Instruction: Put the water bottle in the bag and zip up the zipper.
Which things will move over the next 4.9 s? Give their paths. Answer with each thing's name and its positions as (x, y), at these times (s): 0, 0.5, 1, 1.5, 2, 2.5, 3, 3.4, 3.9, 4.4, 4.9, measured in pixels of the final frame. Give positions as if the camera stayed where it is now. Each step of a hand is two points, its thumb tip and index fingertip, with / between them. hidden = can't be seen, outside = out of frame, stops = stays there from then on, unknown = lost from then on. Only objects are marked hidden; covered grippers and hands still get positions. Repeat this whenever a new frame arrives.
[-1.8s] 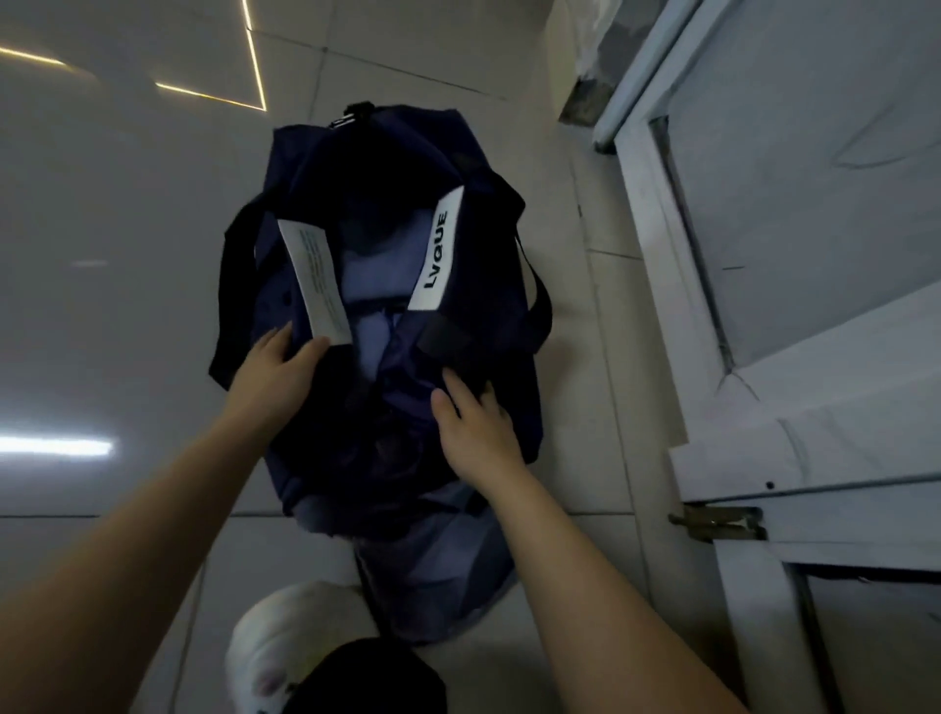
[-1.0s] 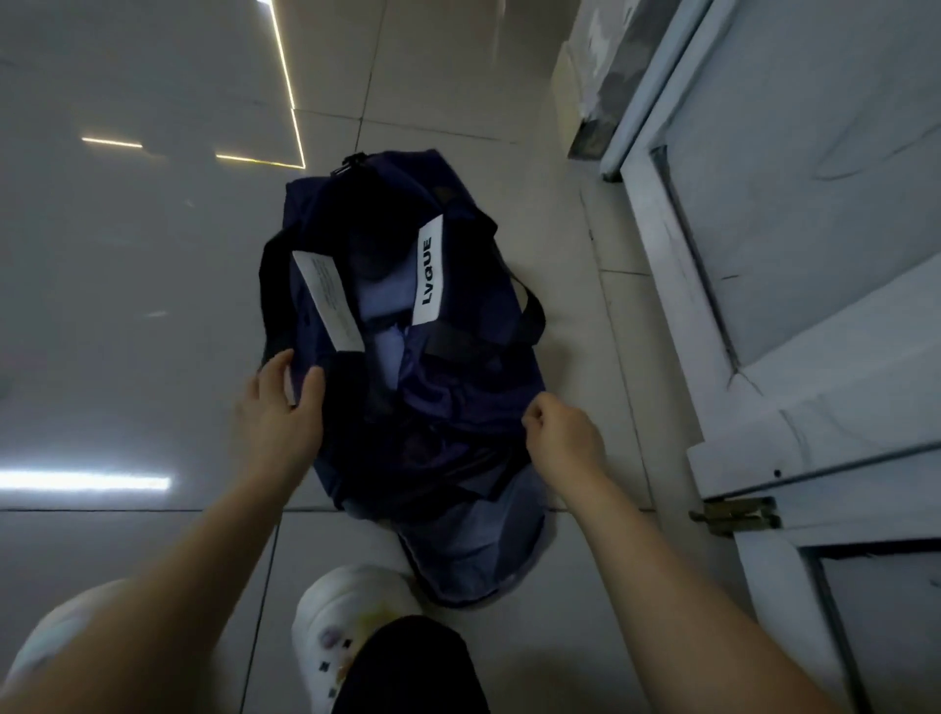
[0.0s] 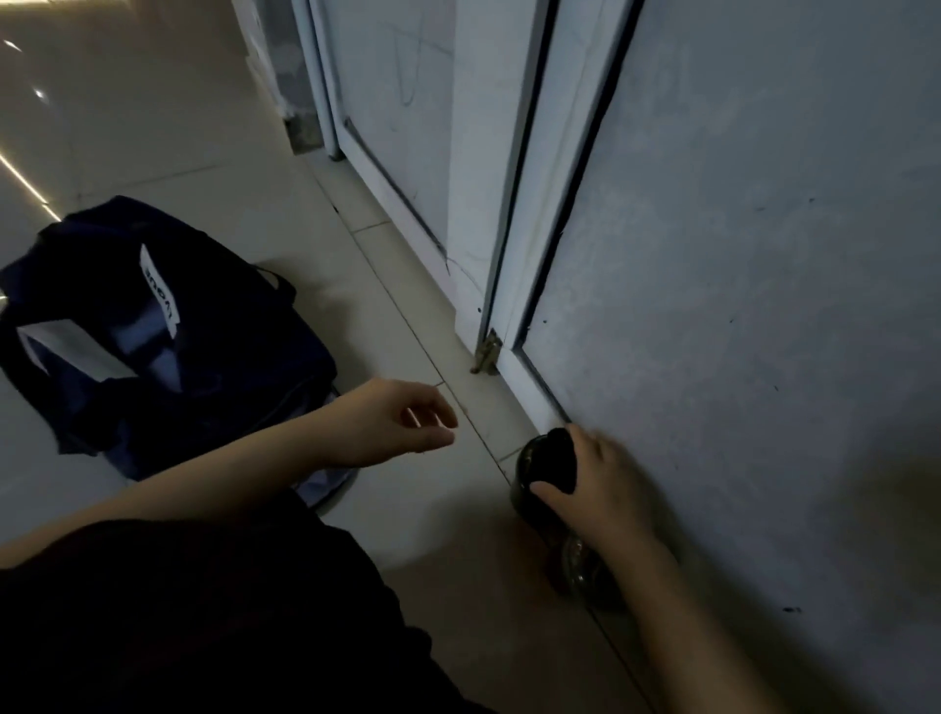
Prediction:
black shaker bottle: (544, 474) (517, 462) (331, 380) (294, 425) (280, 399) (339, 399) (329, 414) (310, 378) (311, 391) hidden hidden
left hand: (456, 433)/(459, 425) (417, 424)/(424, 403) (298, 355)/(316, 352) (270, 409)/(297, 423) (245, 395)/(252, 384) (264, 409)/(254, 387) (229, 415)/(241, 388) (212, 337)/(235, 320) (234, 343)/(256, 325) (294, 393)/(279, 345) (282, 357)/(291, 342)
right hand: (532, 480)/(571, 420) (493, 470)/(531, 403) (326, 379)/(365, 302) (278, 412)/(311, 347) (294, 372)/(319, 359) (354, 431)/(371, 366) (328, 448)/(370, 390) (278, 402)/(333, 358) (275, 408)/(331, 382) (299, 404)/(318, 374) (295, 422)/(314, 372)

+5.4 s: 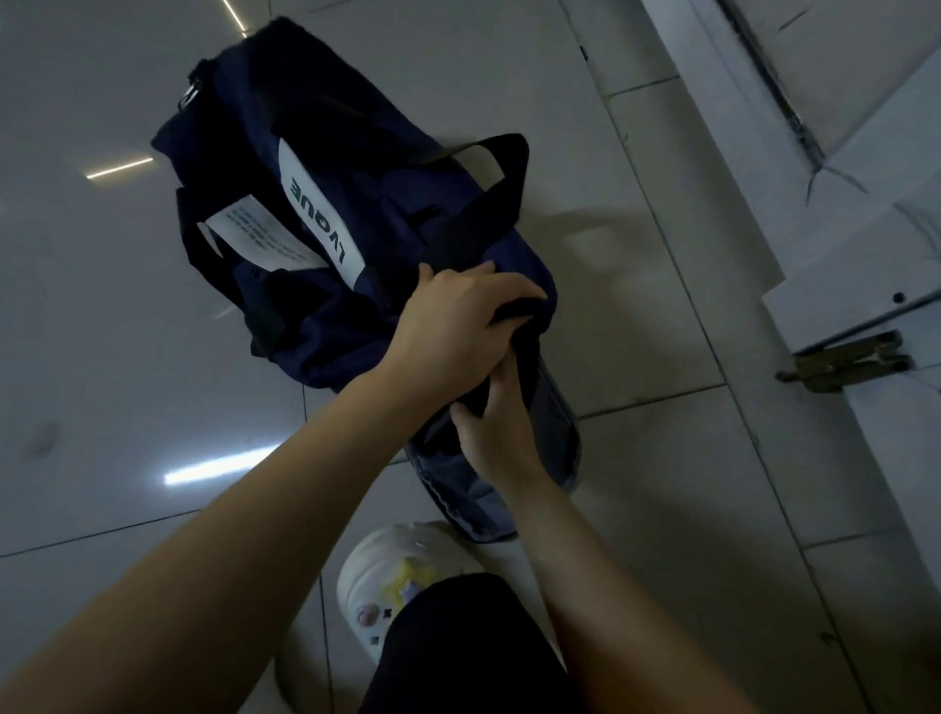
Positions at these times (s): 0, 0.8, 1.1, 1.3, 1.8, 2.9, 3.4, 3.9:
left hand: (517, 299)/(539, 278) (496, 313)/(478, 274) (464, 303)/(456, 249) (460, 301)/(464, 259) (467, 325)/(456, 262) outside outside outside/(803, 661)
right hand: (455, 401)/(499, 326) (503, 371)/(583, 319) (470, 353)/(536, 245) (460, 358)/(531, 257) (459, 347)/(534, 252) outside outside outside/(909, 634)

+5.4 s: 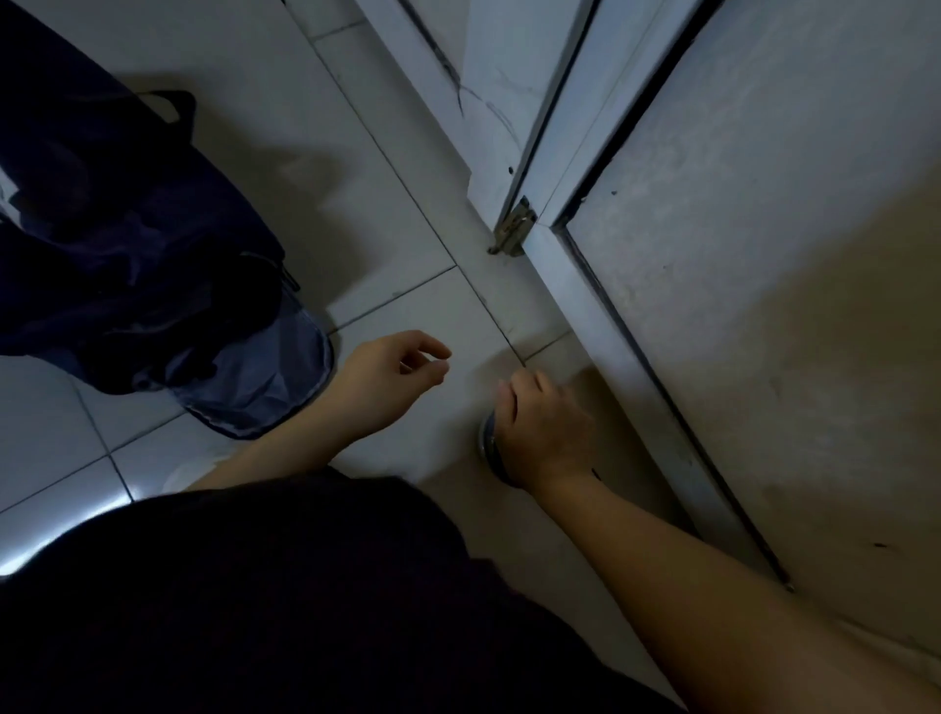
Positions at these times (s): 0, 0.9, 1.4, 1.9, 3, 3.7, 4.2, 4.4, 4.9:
navy duffel bag: (110, 228) (110, 228) (110, 228) (110, 228) (70, 188) (64, 187) (86, 194) (86, 195) (67, 194)
clear shaker bottle with gray lid: (504, 446) (474, 430) (260, 379) (203, 373) (182, 336) (221, 345) (243, 347) (240, 344) (230, 327)
left hand: (445, 361)/(450, 356) (417, 382)/(416, 378) (192, 336)/(226, 346) (116, 331)/(113, 323) (94, 304)/(74, 272) (149, 340)/(150, 312) (194, 304)/(167, 249) (184, 297)/(182, 275) (160, 305)/(164, 284)
right hand: (512, 385)/(514, 407) (505, 365)/(497, 392) (276, 277)/(245, 308) (190, 352)/(260, 321) (163, 369)/(221, 277) (180, 384)/(246, 297) (217, 390)/(255, 295) (216, 387)/(253, 293) (168, 355)/(256, 280)

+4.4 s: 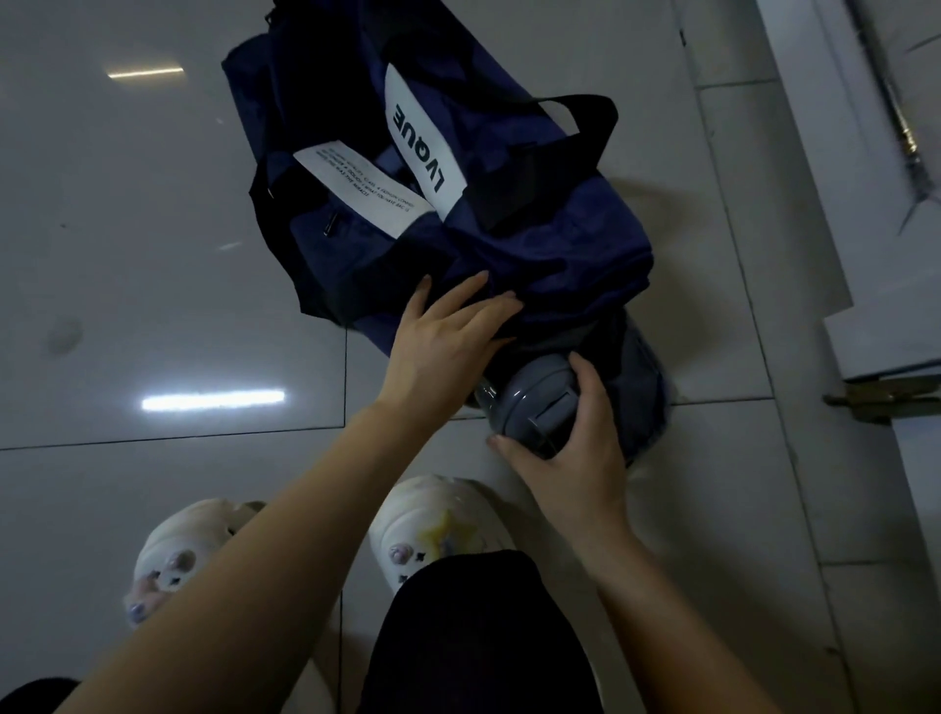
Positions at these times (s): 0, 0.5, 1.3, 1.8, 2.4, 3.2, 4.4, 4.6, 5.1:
navy duffel bag: (441, 184) (440, 182) (461, 182) (462, 196) (445, 206) (425, 232) (419, 206) (404, 208) (391, 226)
clear shaker bottle with gray lid: (532, 402) (527, 376) (543, 335) (540, 356) (536, 357) hidden hidden hidden hidden
left hand: (507, 330)/(509, 303) (502, 343)/(515, 321) (532, 289)/(539, 262) (508, 280)/(522, 254) (539, 311)/(556, 279) (527, 330)/(546, 290) (536, 315)/(587, 259) (507, 306)/(545, 250) (535, 380)/(550, 288)
right hand: (489, 436)/(568, 352) (468, 386)/(564, 331) (494, 329)/(568, 308) (520, 378)/(608, 333) (537, 370)/(561, 342) (524, 340)/(517, 366) (498, 339)/(503, 343) (479, 337)/(488, 356) (616, 414)/(630, 433)

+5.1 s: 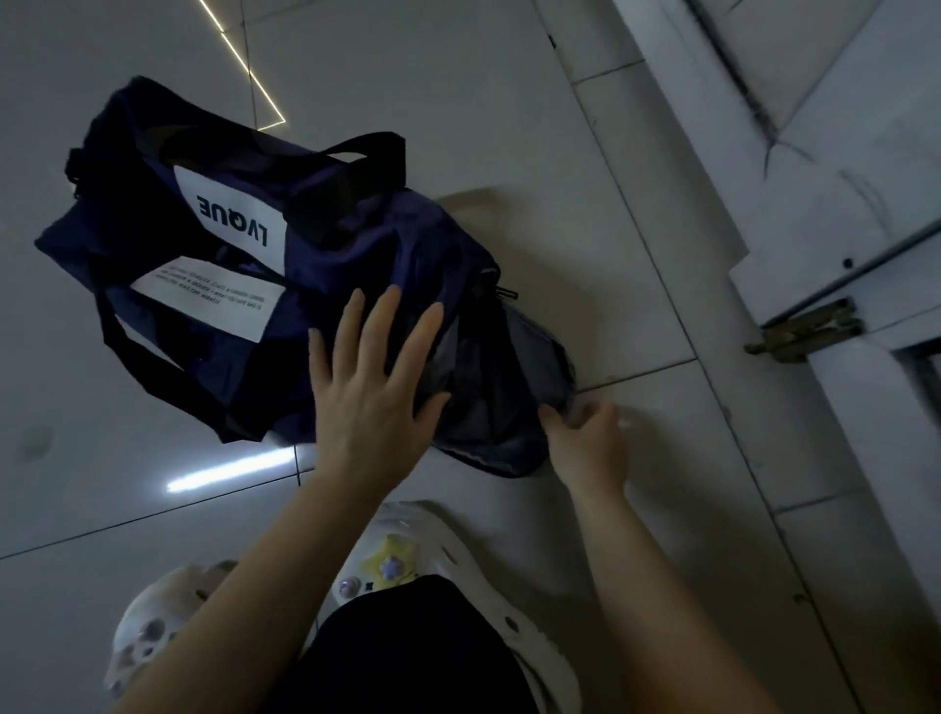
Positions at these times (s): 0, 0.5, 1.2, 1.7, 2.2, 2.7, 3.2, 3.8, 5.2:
navy duffel bag: (291, 280) (285, 271) (297, 277) (281, 295) (275, 289) (289, 290) (321, 289) (321, 302) (196, 372)
left hand: (441, 393)/(425, 307) (416, 383)/(423, 295) (454, 405)/(434, 323) (364, 411)/(368, 340) (173, 236)/(142, 181) (102, 261)/(117, 273) (96, 263)/(75, 260) (126, 344)/(135, 364) outside/(8, 418)
right hand: (543, 407)/(566, 422) (536, 378)/(535, 382) (562, 407)/(579, 425) (498, 351)/(511, 341) (372, 329)/(449, 276) (426, 301)/(416, 203) (565, 270)/(550, 190) (467, 244)/(485, 208) outside

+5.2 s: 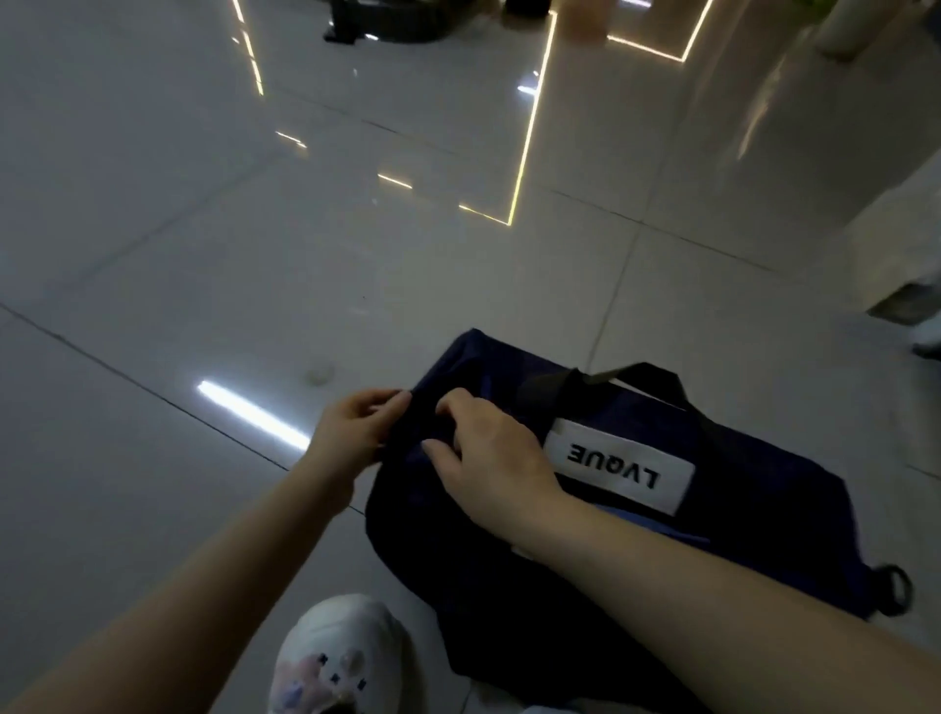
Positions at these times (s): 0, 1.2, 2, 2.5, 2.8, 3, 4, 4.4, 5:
navy duffel bag: (617, 515) (615, 530) (610, 523) (560, 495) (544, 487) (522, 485) (514, 479) (477, 466) (487, 485)
left hand: (407, 393)/(415, 399) (404, 419)/(421, 402) (506, 432)/(503, 414) (500, 406)/(481, 403) (599, 470)/(582, 457) (560, 450)/(535, 446) (611, 480)/(597, 446) (690, 574)/(667, 525) (619, 581)/(627, 540)
right hand: (419, 430)/(435, 409) (428, 406)/(439, 421) (570, 435)/(573, 455) (651, 439)/(651, 463) (617, 442)/(622, 469) (675, 439)/(675, 468) (766, 521)/(777, 530) (746, 608)/(746, 617) (652, 595)/(656, 540)

